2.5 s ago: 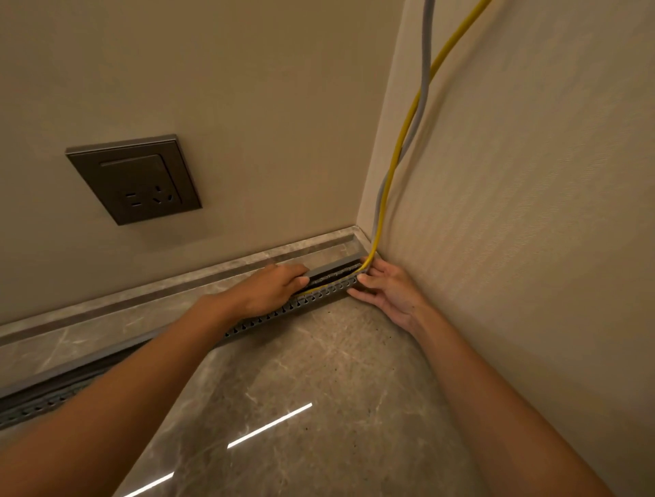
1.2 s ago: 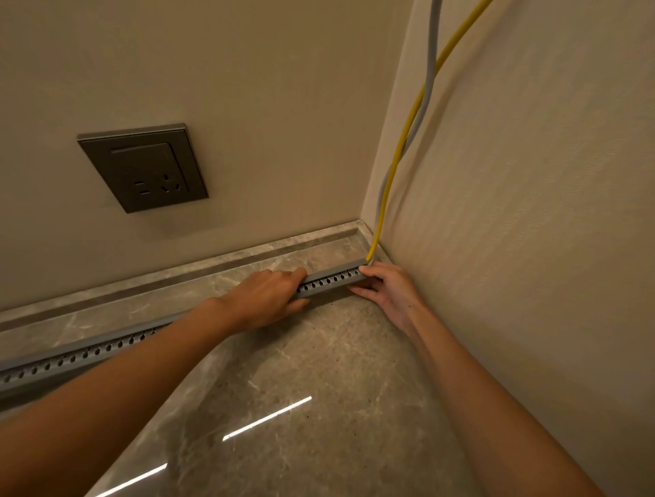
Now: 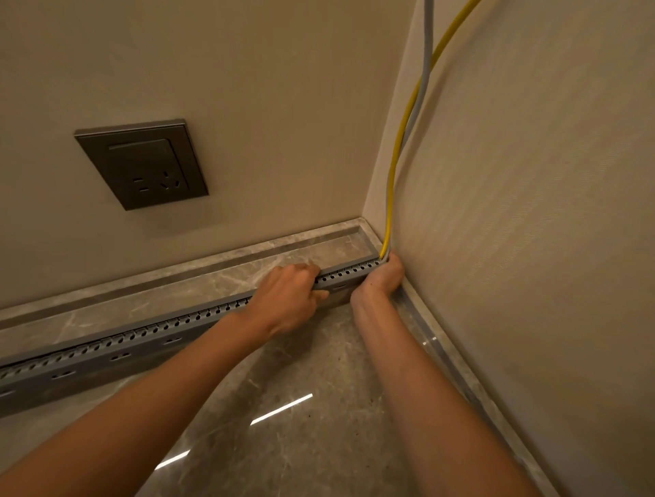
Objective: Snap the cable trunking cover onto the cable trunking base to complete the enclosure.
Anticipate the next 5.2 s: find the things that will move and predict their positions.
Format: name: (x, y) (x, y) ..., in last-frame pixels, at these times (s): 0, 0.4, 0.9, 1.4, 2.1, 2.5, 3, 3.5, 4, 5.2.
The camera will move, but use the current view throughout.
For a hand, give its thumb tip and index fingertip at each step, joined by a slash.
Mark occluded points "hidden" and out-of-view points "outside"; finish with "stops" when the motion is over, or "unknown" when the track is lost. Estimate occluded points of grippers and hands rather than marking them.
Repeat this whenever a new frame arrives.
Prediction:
grey trunking cover: (184, 313) (193, 311) (187, 318) (182, 312) (168, 313) (169, 311) (171, 316) (180, 323) (183, 325) (157, 332)
grey slotted trunking base: (184, 327) (193, 325) (187, 330) (182, 328) (163, 337) (150, 340) (161, 338) (180, 338) (183, 343) (119, 365)
left hand: (328, 283)/(319, 277) (331, 284)/(323, 268) (332, 290)/(323, 271) (320, 282)/(312, 251) (316, 256)/(311, 268) (304, 259)/(301, 261) (309, 259)/(307, 267) (315, 306)/(315, 266) (286, 318)/(300, 273) (307, 295)/(300, 281)
right hand: (382, 252)/(373, 247) (391, 256)/(374, 256) (383, 257)/(376, 258) (355, 272)/(348, 251) (350, 267)/(350, 250) (349, 267)/(346, 253) (350, 264)/(344, 256) (349, 269)/(344, 259) (338, 257)/(338, 261) (344, 254)/(348, 260)

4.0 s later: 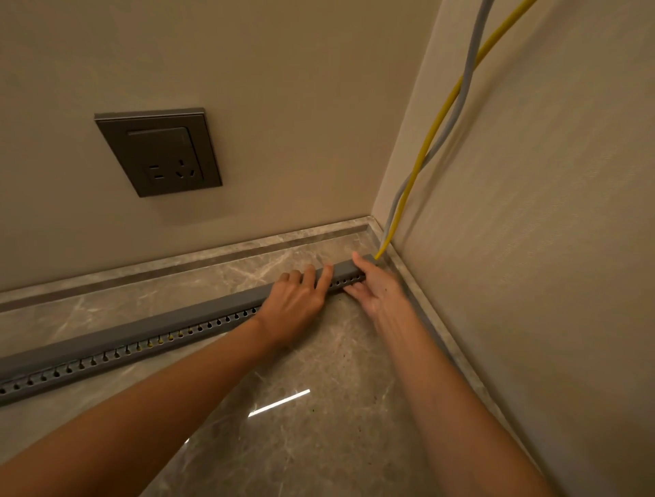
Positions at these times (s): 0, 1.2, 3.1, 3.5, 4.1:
grey trunking cover: (189, 315) (164, 320) (166, 322) (163, 325) (143, 320)
grey slotted trunking base: (189, 332) (126, 351) (166, 333) (163, 337) (131, 337)
left hand: (292, 312)/(308, 269) (315, 291)/(308, 276) (286, 295)/(292, 278) (292, 295)/(300, 277) (283, 287)/(266, 289)

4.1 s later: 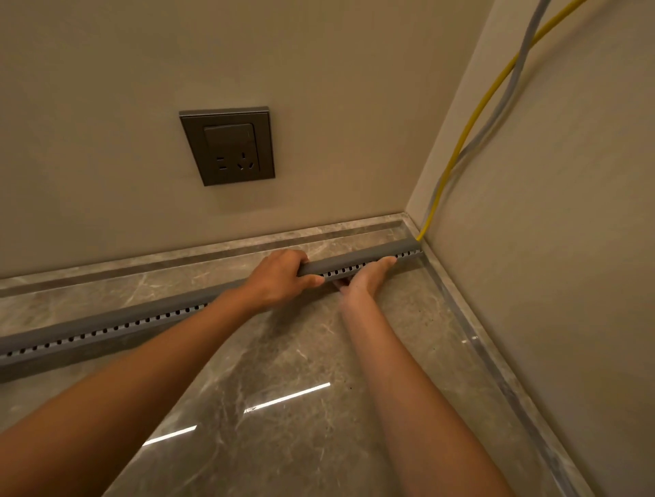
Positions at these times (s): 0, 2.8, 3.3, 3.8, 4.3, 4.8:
grey trunking cover: (200, 297) (154, 301) (136, 303) (94, 320) (21, 343) outside
grey slotted trunking base: (189, 312) (119, 329) (131, 320) (94, 335) (27, 358) (5, 367)
left hand: (323, 274)/(307, 276) (256, 289)/(243, 283) (224, 286)/(209, 275) (187, 302)/(178, 286) outside outside
right hand: (392, 259)/(363, 258) (342, 238)/(336, 250) (277, 261)/(287, 262) (242, 270)/(236, 259) (98, 321)/(88, 311) outside

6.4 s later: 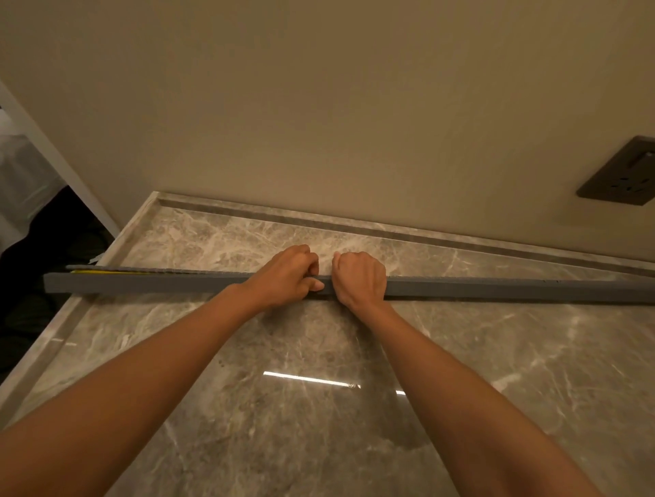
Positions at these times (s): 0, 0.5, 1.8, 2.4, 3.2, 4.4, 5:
grey trunking cover: (404, 287) (399, 287) (415, 286) (422, 293) (423, 302) (388, 296) (388, 294)
grey slotted trunking base: (404, 298) (399, 297) (415, 296) (421, 304) (424, 291) (351, 304) (360, 301)
left hand: (322, 280)/(314, 272) (319, 286)/(318, 278) (412, 293)/(405, 276) (417, 290)/(413, 277) (423, 295)/(410, 281) (471, 302)/(448, 290) (517, 298)/(492, 291)
right hand: (340, 246)/(344, 268) (343, 248)/(343, 267) (421, 245)/(427, 264) (439, 240)/(438, 283) (444, 254)/(441, 274) (501, 253)/(498, 281) (561, 255)/(558, 280)

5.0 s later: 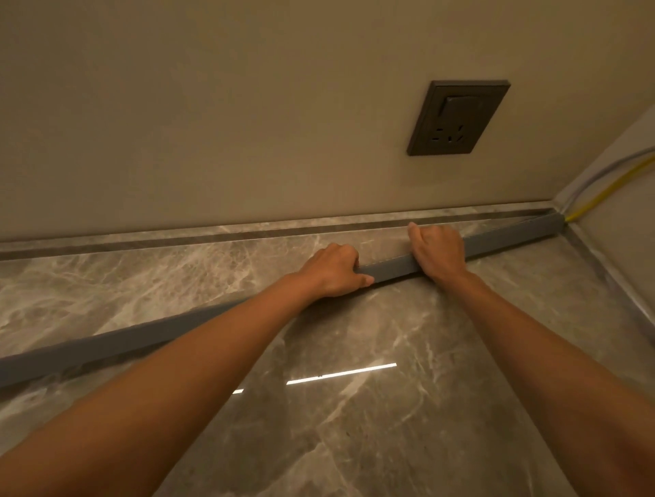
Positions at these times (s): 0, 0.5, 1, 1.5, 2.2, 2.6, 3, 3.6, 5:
grey trunking cover: (246, 304) (266, 297) (292, 291) (291, 292) (388, 267) (215, 312) (216, 314) (135, 337) (119, 345)
grey slotted trunking base: (210, 323) (233, 315) (263, 307) (269, 305) (389, 277) (217, 323) (219, 326) (136, 350) (120, 359)
left hand: (374, 276)/(355, 273) (386, 268)/(374, 267) (433, 256)/(418, 250) (469, 248)/(448, 243) (386, 274)/(376, 254) (181, 337)/(169, 320) (34, 377)/(36, 357) outside outside
right hand: (413, 219)/(420, 244) (408, 218)/(414, 239) (455, 207)/(457, 227) (496, 206)/(498, 226) (409, 235)/(412, 256) (236, 308)/(246, 301) (63, 347)/(92, 348) (44, 317)/(78, 324) outside/(33, 341)

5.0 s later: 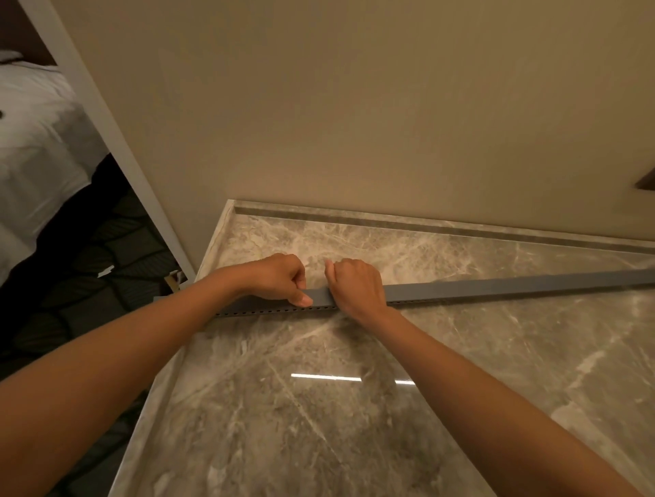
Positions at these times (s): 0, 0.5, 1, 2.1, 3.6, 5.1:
grey trunking cover: (430, 291) (428, 296) (433, 295) (429, 289) (362, 238) (349, 238)
grey slotted trunking base: (430, 301) (428, 306) (433, 305) (429, 299) (364, 247) (352, 247)
left hand: (311, 303)/(301, 295) (307, 311)/(300, 305) (312, 307)/(300, 306) (282, 269)/(255, 293) (203, 239)/(206, 227) (209, 242)/(209, 222)
right hand: (326, 256)/(337, 279) (323, 254)/(339, 279) (324, 270)/(341, 294) (336, 265)/(342, 285) (208, 232)/(221, 226) (214, 206)/(228, 228)

